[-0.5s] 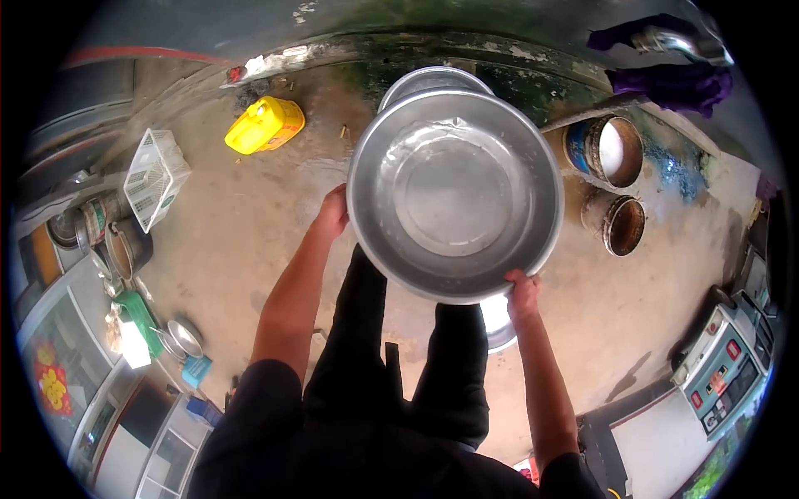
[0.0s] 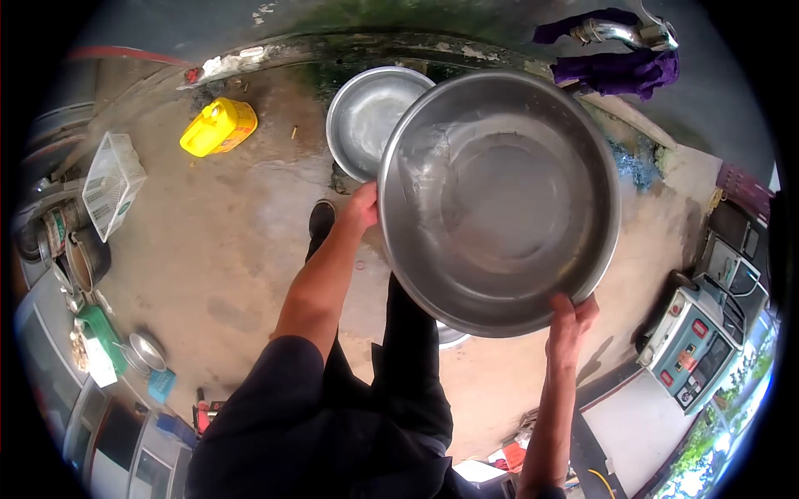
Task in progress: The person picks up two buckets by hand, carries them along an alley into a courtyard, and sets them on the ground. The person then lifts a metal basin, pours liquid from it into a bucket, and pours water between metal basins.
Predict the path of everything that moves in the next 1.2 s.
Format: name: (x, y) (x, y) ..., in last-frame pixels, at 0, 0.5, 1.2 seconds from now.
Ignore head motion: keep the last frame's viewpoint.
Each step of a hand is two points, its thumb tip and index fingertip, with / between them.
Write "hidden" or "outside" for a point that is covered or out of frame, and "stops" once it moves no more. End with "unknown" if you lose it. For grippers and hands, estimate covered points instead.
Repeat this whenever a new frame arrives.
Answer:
large stainless steel basin: (499, 203) (510, 175) (474, 162)
left hand: (388, 182)/(396, 184) (407, 152)/(420, 151) (393, 144)/(407, 136)
right hand: (563, 297)/(562, 291) (547, 294)/(583, 262) (525, 279)/(560, 242)

